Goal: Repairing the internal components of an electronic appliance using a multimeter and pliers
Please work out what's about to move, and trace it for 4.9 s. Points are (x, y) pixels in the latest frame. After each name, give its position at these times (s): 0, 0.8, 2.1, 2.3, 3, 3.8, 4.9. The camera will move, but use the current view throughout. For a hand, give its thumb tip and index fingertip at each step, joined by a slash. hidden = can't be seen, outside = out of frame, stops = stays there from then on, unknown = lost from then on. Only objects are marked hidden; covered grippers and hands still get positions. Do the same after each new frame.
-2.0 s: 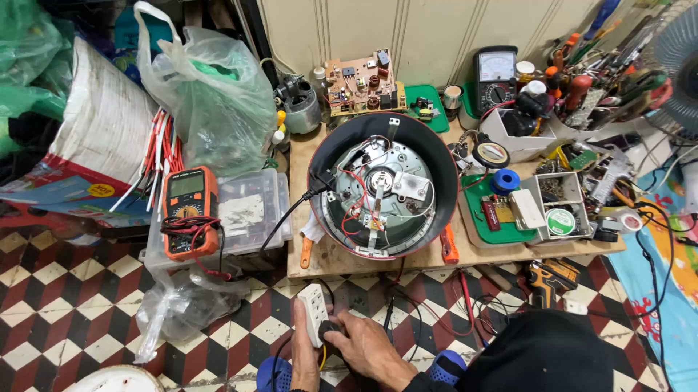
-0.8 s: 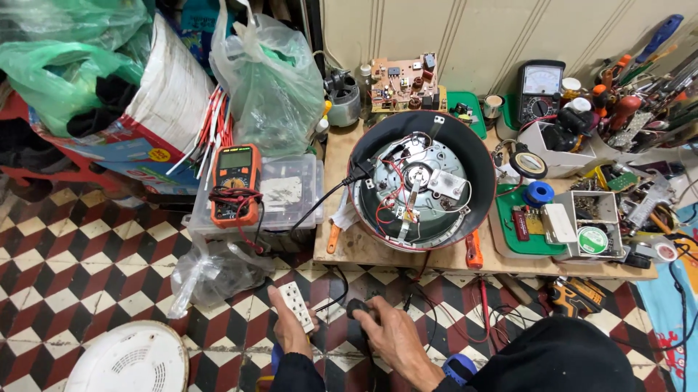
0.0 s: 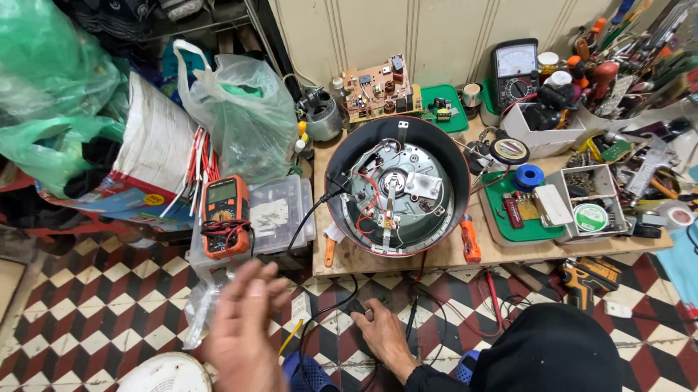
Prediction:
black power cord: (347, 296) (346, 290) (341, 282) (335, 284) (313, 283) (317, 312) (321, 321)
left hand: (258, 292)/(255, 267) (320, 154)/(318, 169) (334, 192)/(325, 186) (329, 188)/(323, 179) (328, 178)/(325, 167) (325, 179)/(327, 171) (327, 181)/(329, 173)
right hand: (354, 316)/(365, 309) (372, 314)/(382, 332) (391, 173)/(383, 173) (364, 174)/(354, 169) (337, 188)/(332, 166) (338, 187)/(327, 161) (337, 190)/(321, 160)

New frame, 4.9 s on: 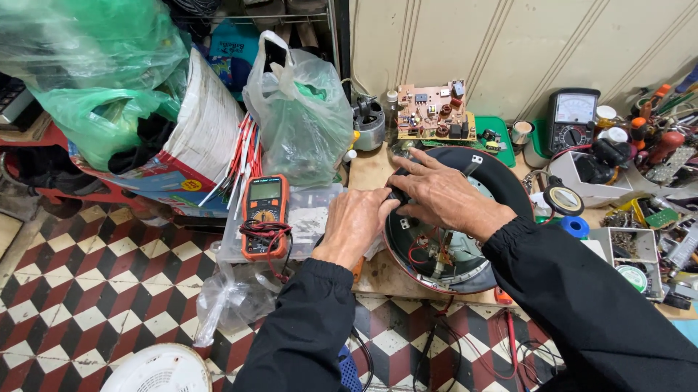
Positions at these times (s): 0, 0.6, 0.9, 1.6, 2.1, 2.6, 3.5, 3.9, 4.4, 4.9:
black power cord: (363, 346) (364, 346) (365, 345) (365, 346) (362, 340) (363, 342) (325, 331) stops
round opened rice cooker body: (457, 220) (458, 220) (459, 221) (460, 219) (461, 219) (451, 218) (481, 218) (490, 217) (494, 219) (497, 218)
left hand: (393, 202)/(392, 194) (393, 203)/(391, 194) (394, 203)/(392, 194) (394, 205)/(394, 196) (391, 203)/(389, 193) (333, 221)/(325, 218) (435, 271)/(427, 259) (452, 254)/(450, 235) (453, 251)/(454, 229) (456, 250)/(458, 230)
right hand: (401, 214)/(390, 180) (403, 214)/(392, 182) (406, 214)/(394, 188) (408, 212)/(393, 183) (416, 210)/(401, 185) (455, 191)/(451, 150) (494, 272)/(485, 259) (493, 266)/(483, 264) (494, 272)/(488, 277) (496, 271)/(493, 279)

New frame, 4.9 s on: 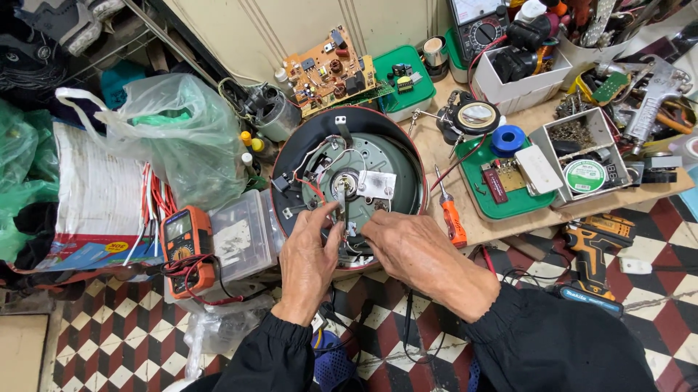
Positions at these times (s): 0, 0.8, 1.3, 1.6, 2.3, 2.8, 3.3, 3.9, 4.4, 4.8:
round opened rice cooker body: (349, 186) (338, 190) (332, 198) (337, 194) (331, 190) (333, 191) stops
left hand: (341, 226)/(339, 205) (317, 242)/(308, 225) (349, 266)/(364, 255) (343, 260)/(355, 252) (341, 247)/(357, 243) (342, 248)/(359, 243) (341, 251)/(358, 240) (336, 261)/(346, 247) (331, 260)/(337, 242) (335, 262)/(338, 243)
right hand: (373, 238)/(373, 248) (373, 248)/(365, 241) (372, 241)/(367, 232) stops

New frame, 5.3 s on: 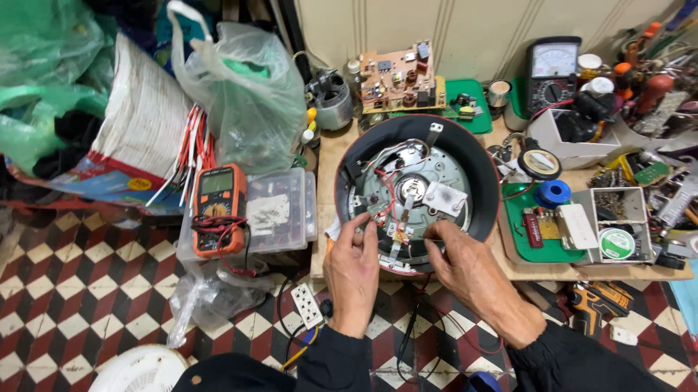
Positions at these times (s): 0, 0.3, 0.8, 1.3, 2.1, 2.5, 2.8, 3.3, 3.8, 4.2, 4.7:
left hand: (372, 229)/(369, 219) (379, 225)/(376, 224) (390, 214)/(387, 207) (378, 216)/(376, 202) (388, 215)/(373, 198) (385, 214)/(374, 199) (384, 217)/(375, 197) (345, 154)/(341, 150) (394, 138)/(396, 126) (399, 137)/(398, 135) (399, 136)/(398, 138)
right hand: (429, 249)/(427, 237) (431, 248)/(430, 237) (432, 242)/(432, 241) (430, 244)/(433, 240) (432, 250)/(432, 241) (433, 250)/(432, 240) (434, 251)/(432, 242) (474, 211)/(479, 195) (487, 180)/(495, 157) stops

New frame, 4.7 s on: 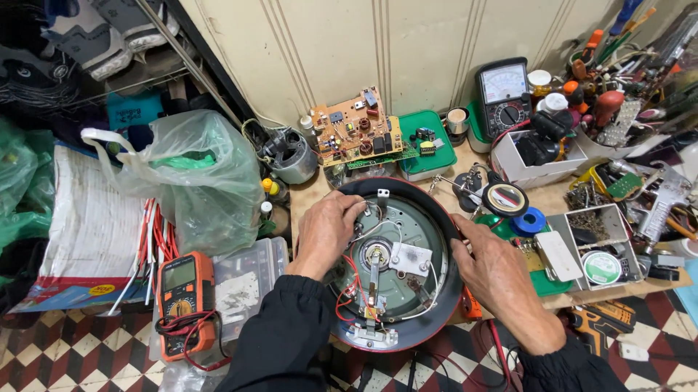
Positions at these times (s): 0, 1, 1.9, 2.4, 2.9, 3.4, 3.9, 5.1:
right hand: (456, 244)/(457, 219) (458, 242)/(447, 214) (459, 241)/(449, 211) (459, 243)/(448, 217) (459, 244)/(447, 217) (461, 244)/(449, 217) (459, 245)/(449, 217) (380, 220)/(379, 211)

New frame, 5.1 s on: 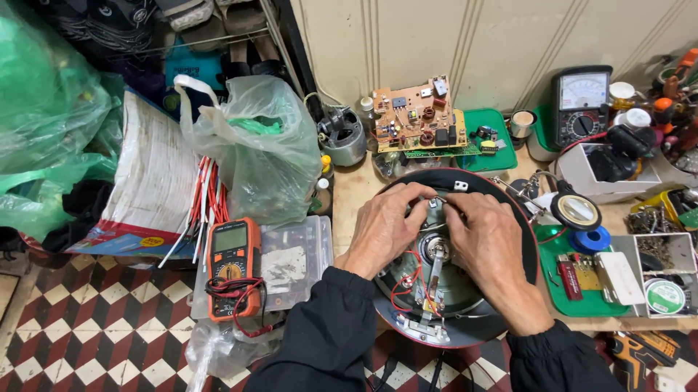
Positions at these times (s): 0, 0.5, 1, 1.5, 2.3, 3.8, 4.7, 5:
left hand: (425, 205)/(433, 197) (422, 209)/(425, 200) (423, 206)/(424, 200) (424, 206)/(421, 192) (421, 196)/(428, 190) stops
right hand: (445, 209)/(444, 200) (454, 205)/(450, 201) (454, 205)/(447, 201) (457, 202)/(454, 211) (452, 199)/(451, 210) (449, 197)/(446, 210) stops

